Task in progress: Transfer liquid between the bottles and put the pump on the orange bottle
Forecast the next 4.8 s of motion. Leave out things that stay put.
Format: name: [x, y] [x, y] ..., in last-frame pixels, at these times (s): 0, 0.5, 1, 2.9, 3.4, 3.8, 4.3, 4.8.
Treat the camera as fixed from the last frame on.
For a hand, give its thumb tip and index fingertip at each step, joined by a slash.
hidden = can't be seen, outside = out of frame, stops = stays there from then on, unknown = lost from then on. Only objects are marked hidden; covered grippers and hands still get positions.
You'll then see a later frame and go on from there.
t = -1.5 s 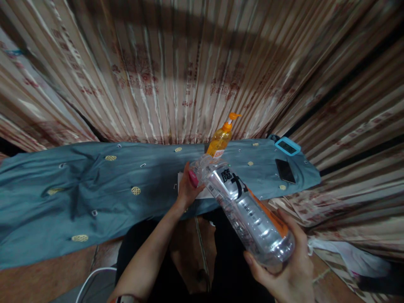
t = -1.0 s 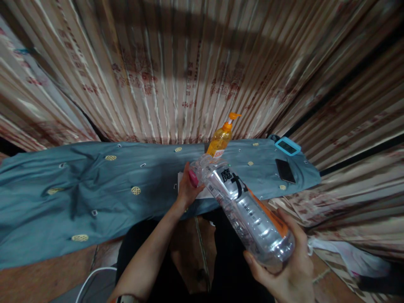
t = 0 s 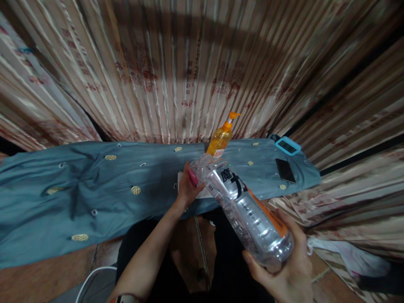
large clear plastic bottle with orange label: [245, 211] [244, 210] [240, 210] [238, 205] [237, 206] [238, 204] [242, 206] [246, 210]
right hand: [247, 243]/[282, 210] [244, 245]/[280, 212] [244, 248]/[275, 217] [240, 242]/[269, 210] [241, 243]/[268, 210] [242, 241]/[269, 208] [248, 241]/[270, 210] [251, 239]/[277, 210]

